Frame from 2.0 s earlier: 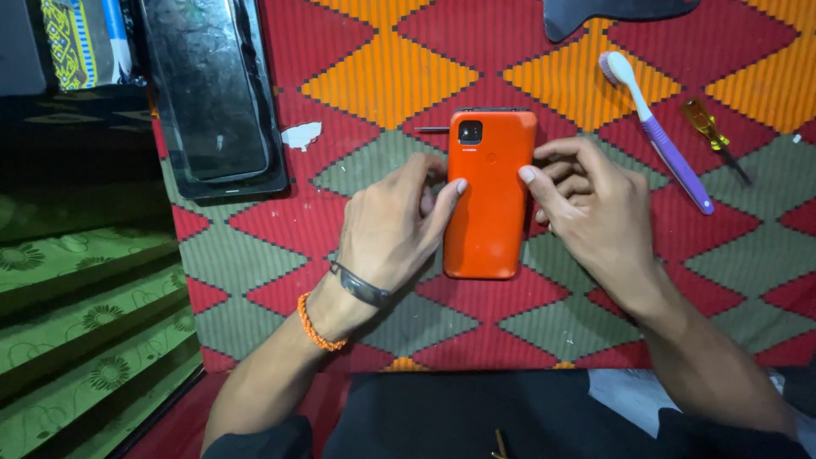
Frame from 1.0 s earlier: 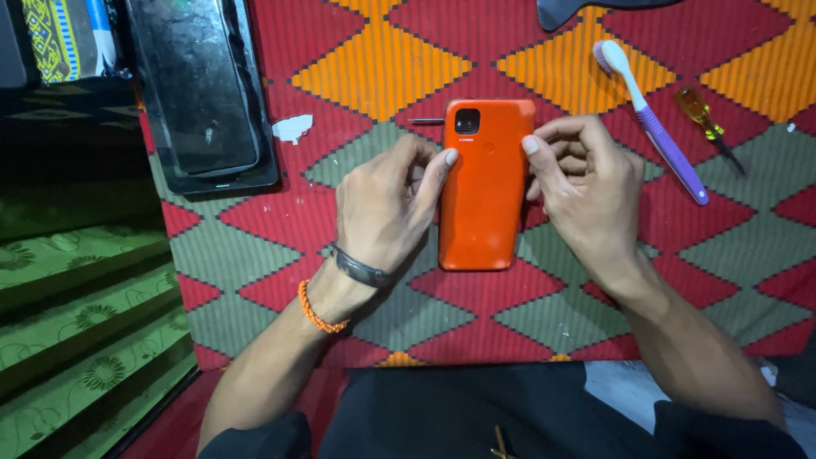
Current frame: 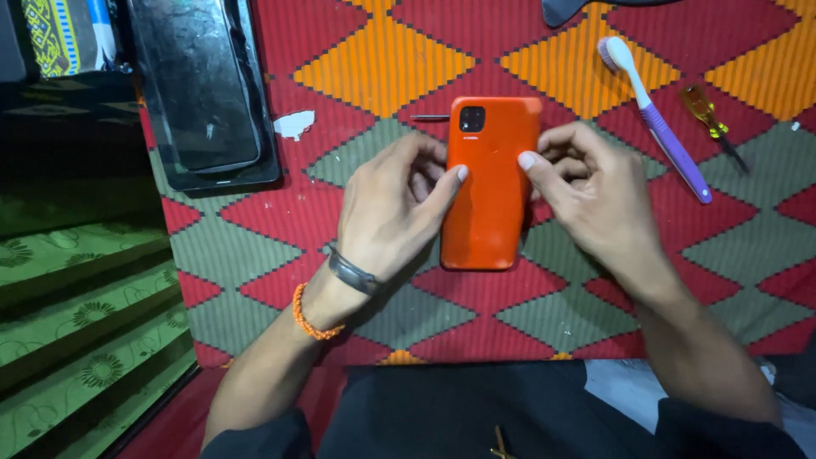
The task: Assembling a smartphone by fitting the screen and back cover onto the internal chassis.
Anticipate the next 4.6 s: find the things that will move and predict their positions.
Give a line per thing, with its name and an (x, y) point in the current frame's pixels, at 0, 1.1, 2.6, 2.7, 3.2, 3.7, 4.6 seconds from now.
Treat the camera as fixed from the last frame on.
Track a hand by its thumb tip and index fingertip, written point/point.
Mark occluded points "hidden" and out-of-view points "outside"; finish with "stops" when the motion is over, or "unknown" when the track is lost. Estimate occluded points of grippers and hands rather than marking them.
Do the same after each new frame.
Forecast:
orange smartphone: (488, 182) (533, 253) (533, 108) (541, 112) (538, 154) (521, 190) (543, 302)
left hand: (457, 171)/(442, 165) (503, 249)/(515, 238) (485, 201)/(476, 196) (494, 203)/(481, 195) (487, 198)/(479, 198) (489, 205)/(481, 189) (537, 321)/(539, 290)
right hand: (523, 161)/(534, 155) (552, 262)/(540, 239) (508, 215)/(522, 154) (512, 211)/(527, 156) (540, 184)/(536, 146) (545, 192)/(533, 168) (564, 313)/(564, 292)

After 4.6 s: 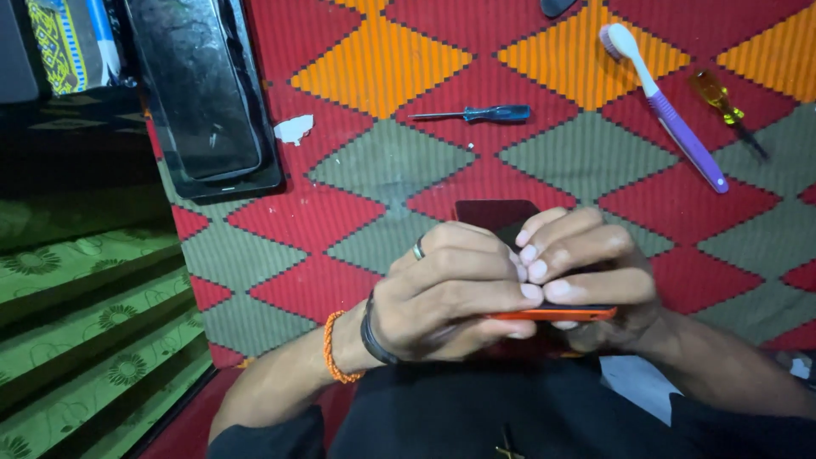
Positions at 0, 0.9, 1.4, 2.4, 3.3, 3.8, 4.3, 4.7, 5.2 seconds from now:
orange smartphone: (535, 303) (577, 182) (484, 204) (542, 214) (535, 167) (522, 157) (546, 146) (561, 255) (505, 201)
left hand: (529, 324)/(529, 292) (441, 195)/(447, 178) (437, 227)/(424, 190) (478, 233)/(484, 201) (492, 215)/(478, 204) (489, 213)/(469, 186) (476, 218)/(469, 200) (467, 199)/(480, 192) (471, 204)/(469, 159)
right hand: (558, 314)/(558, 292) (698, 196)/(755, 160) (527, 204)/(520, 194) (523, 222)/(515, 202) (549, 192)/(549, 169) (535, 195)/(534, 158) (559, 204)/(556, 171) (583, 246)/(550, 215) (540, 216)/(523, 211)

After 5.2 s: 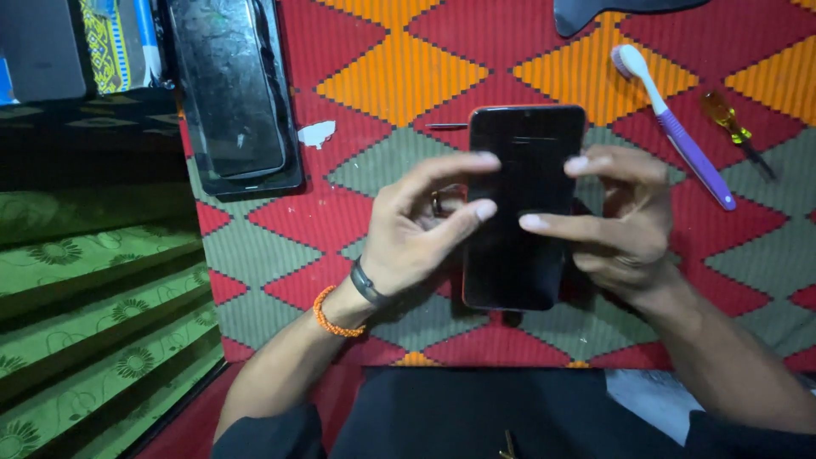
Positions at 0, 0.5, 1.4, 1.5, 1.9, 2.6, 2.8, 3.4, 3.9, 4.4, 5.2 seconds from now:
orange smartphone: (519, 207) (509, 186) (512, 174) (512, 175) (509, 170) (505, 165) (510, 165) (522, 161) (529, 159) (523, 169) (522, 169)
cracked black phone screen: (228, 79) (228, 79) (228, 79) (228, 79) (228, 79) (226, 78) (264, 128) (371, 212) (384, 208) (387, 205) (226, 132)
left hand: (487, 208)/(486, 165) (481, 196)/(473, 146) (482, 190)/(485, 145) (469, 183)/(482, 140) (282, 118)/(213, 77) (273, 133)/(198, 104) (309, 183)/(235, 147) (403, 259)/(346, 253) (418, 248)/(363, 244) (422, 247)/(357, 224) (270, 161)/(208, 134)
right hand: (552, 223)/(536, 217) (539, 202)/(555, 224) (548, 190)/(528, 175) (551, 185)/(534, 172) (550, 181)/(531, 168) (548, 177)/(529, 164) (548, 178)/(529, 160) (558, 175)/(544, 187) (565, 175)/(572, 206) (562, 181)/(553, 203) (559, 182)/(545, 191)

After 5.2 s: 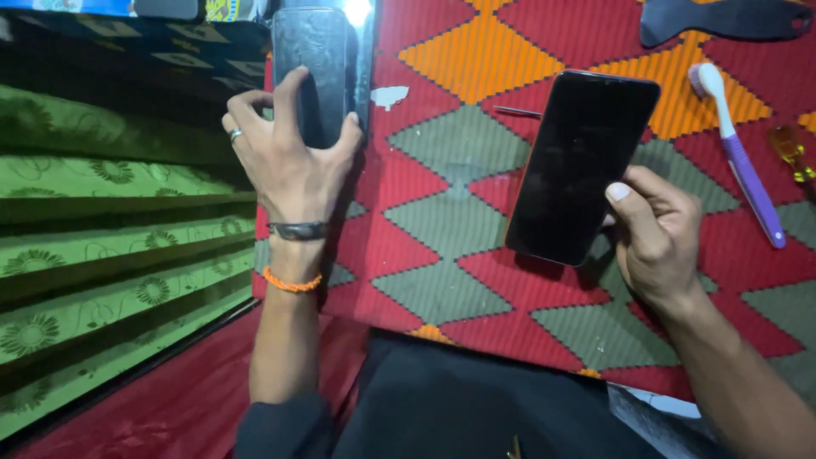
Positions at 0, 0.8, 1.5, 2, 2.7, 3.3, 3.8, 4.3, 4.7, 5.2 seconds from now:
left hand: (345, 114)/(301, 75) (546, 165)/(556, 116) (527, 174)/(568, 131) (515, 181)/(545, 143) (518, 177)/(562, 128) (525, 170)/(562, 134) stops
right hand: (613, 186)/(597, 193) (623, 196)/(599, 182) (610, 201)/(586, 187) (623, 184)/(619, 218) (616, 192)/(595, 185) (618, 194)/(596, 174) (612, 198)/(592, 183) (617, 201)/(594, 188) (616, 203)/(597, 189) (618, 195)/(594, 182)

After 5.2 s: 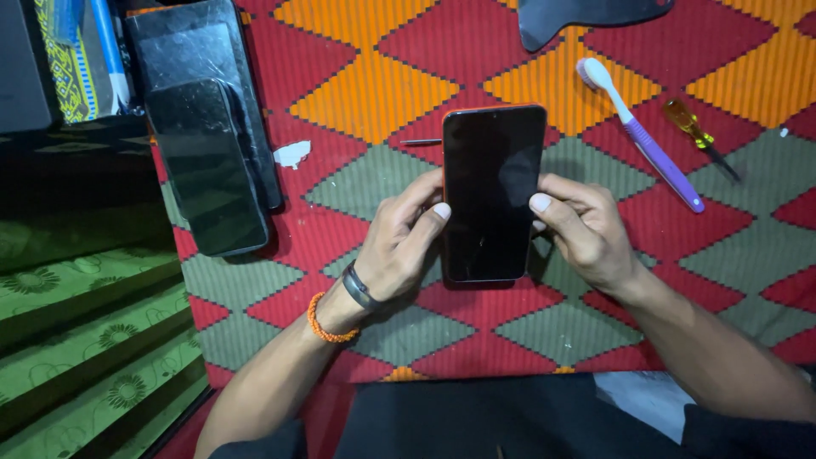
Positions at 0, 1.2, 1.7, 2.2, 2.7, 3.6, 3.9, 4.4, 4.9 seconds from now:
orange smartphone: (491, 194) (506, 224) (503, 217) (476, 194) (464, 192) (511, 193) (517, 214) (536, 196) (505, 182)
left hand: (442, 203)/(472, 166) (523, 306)/(497, 159) (511, 285)/(489, 157) (483, 232)/(457, 140) (475, 228)/(441, 132) (494, 245)/(479, 165) (502, 257)/(497, 184) (524, 281)/(525, 208) (479, 225)/(440, 135)
right hand: (543, 199)/(519, 189) (528, 252)/(550, 182) (514, 258)/(538, 207) (489, 288)/(503, 231) (488, 305)/(493, 244) (483, 277)/(541, 132) (486, 292)/(531, 140) (538, 270)/(500, 190) (539, 225)/(499, 175)

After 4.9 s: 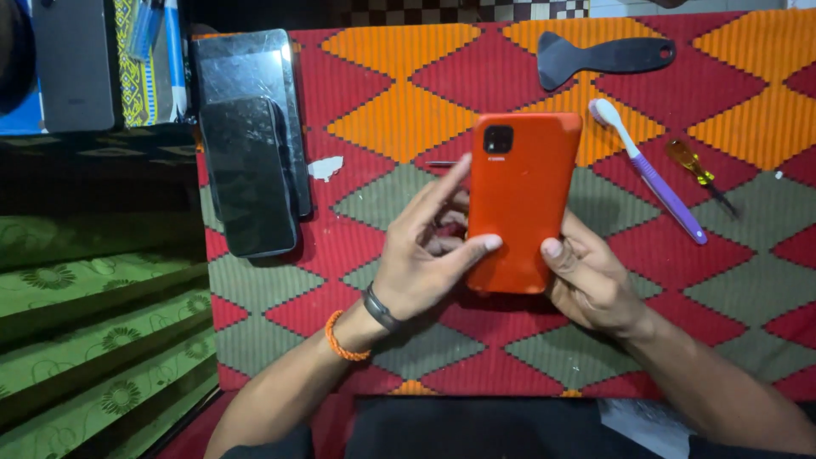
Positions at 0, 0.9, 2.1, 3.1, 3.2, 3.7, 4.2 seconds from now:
orange smartphone: (520, 204) (512, 209) (518, 200) (506, 213) (507, 209) (515, 203) (518, 198)
left hand: (495, 242)/(464, 158) (470, 205)/(474, 175) (491, 243)/(475, 172) (466, 206)/(467, 188) (473, 210)/(470, 185) (483, 227)/(474, 171) (498, 253)/(476, 169)
right hand: (550, 244)/(513, 198) (537, 235)/(505, 187) (542, 225)/(510, 178) (532, 236)/(501, 190) (532, 234)/(501, 185) (539, 227)/(506, 182) (542, 224)/(513, 178)

